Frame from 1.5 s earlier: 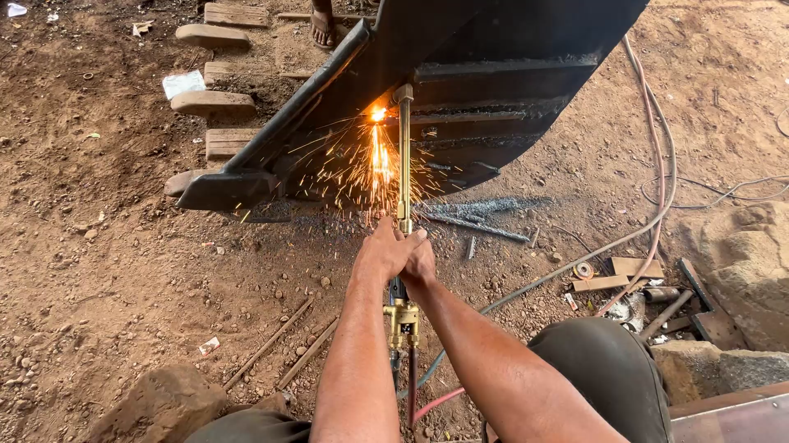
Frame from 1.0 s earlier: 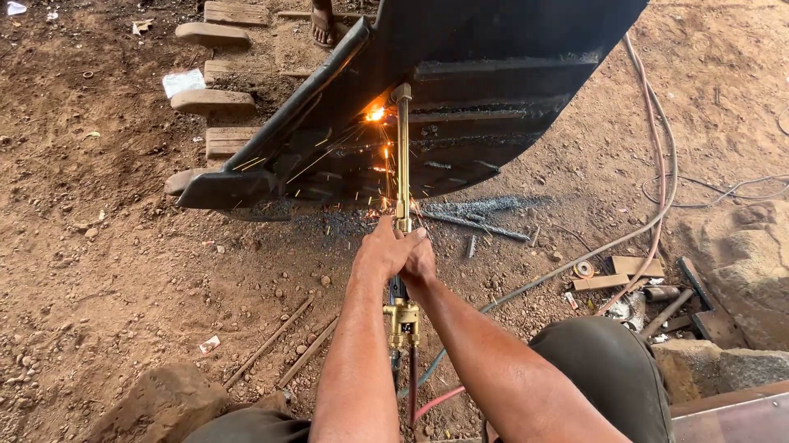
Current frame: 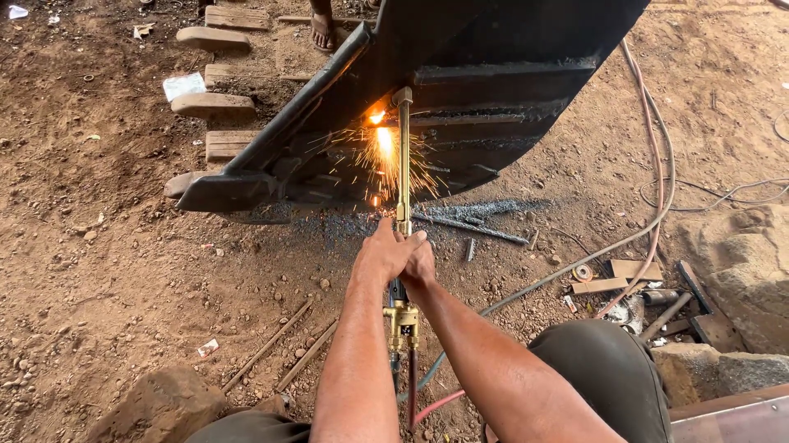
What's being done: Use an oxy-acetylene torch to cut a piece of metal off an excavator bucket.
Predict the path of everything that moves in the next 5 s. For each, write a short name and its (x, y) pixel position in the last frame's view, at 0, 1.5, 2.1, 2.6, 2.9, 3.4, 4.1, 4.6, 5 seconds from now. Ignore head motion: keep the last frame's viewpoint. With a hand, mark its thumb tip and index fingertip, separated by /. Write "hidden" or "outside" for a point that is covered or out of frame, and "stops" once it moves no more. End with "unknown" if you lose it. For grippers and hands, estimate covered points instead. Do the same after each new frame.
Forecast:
right hand: (393, 230)/(391, 252) (385, 249)/(388, 241) (384, 242)/(388, 249) (385, 246)/(387, 244) (385, 249)/(390, 233) (389, 232)/(391, 251) (384, 243)/(390, 249) (382, 250)/(387, 243) (381, 243)/(387, 247)

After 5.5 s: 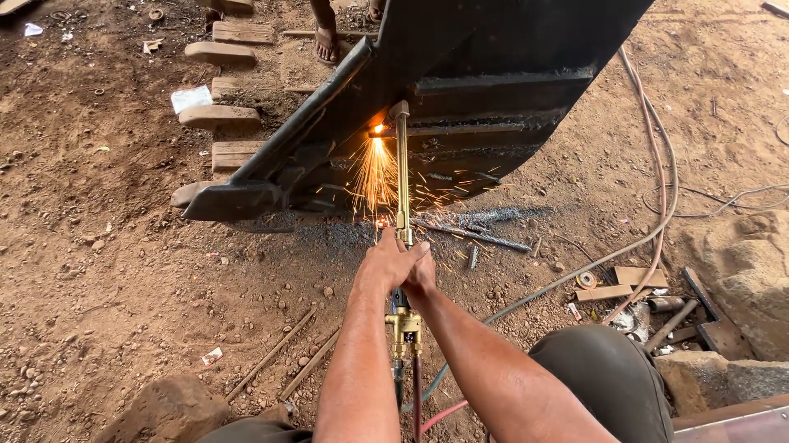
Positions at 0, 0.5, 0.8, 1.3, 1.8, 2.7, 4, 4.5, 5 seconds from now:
right hand: (389, 254)/(392, 248) (389, 256)/(392, 254) (388, 251)/(400, 256) (405, 239)/(407, 248) (385, 256)/(399, 252) (394, 240)/(404, 252) stops

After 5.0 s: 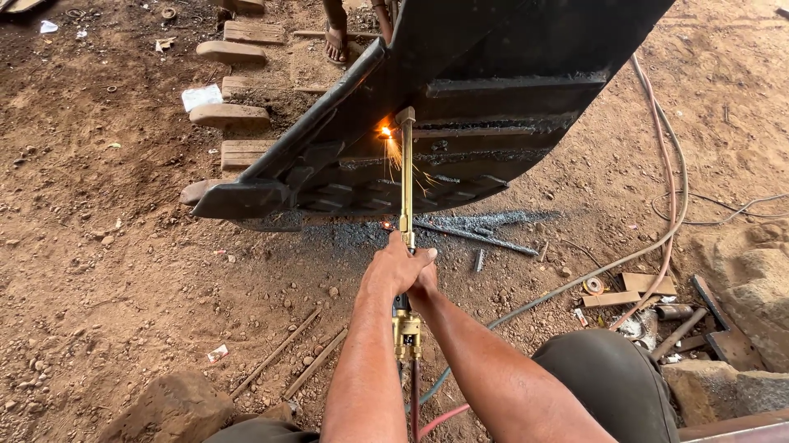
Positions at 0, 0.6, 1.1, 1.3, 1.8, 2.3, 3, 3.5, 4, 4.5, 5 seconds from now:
right hand: (395, 247)/(400, 263) (395, 241)/(394, 255) (393, 246)/(397, 253) (397, 238)/(402, 254) (399, 244)/(405, 253) (396, 241)/(402, 259) (396, 244)/(403, 257) (403, 237)/(403, 258) (400, 238)/(404, 259) (403, 238)/(403, 260) (400, 241)/(400, 245)

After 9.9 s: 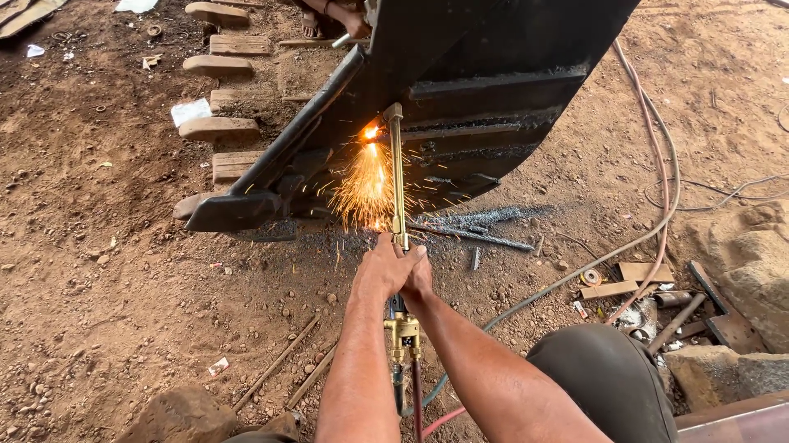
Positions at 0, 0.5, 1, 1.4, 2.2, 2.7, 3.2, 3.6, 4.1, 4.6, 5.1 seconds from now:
right hand: (389, 244)/(398, 246) (384, 251)/(395, 251) (385, 262)/(394, 242) (390, 245)/(393, 254) (389, 243)/(390, 261) (384, 257)/(391, 254) (382, 255)/(388, 255) (386, 255)/(392, 249) (384, 259)/(391, 256) stops

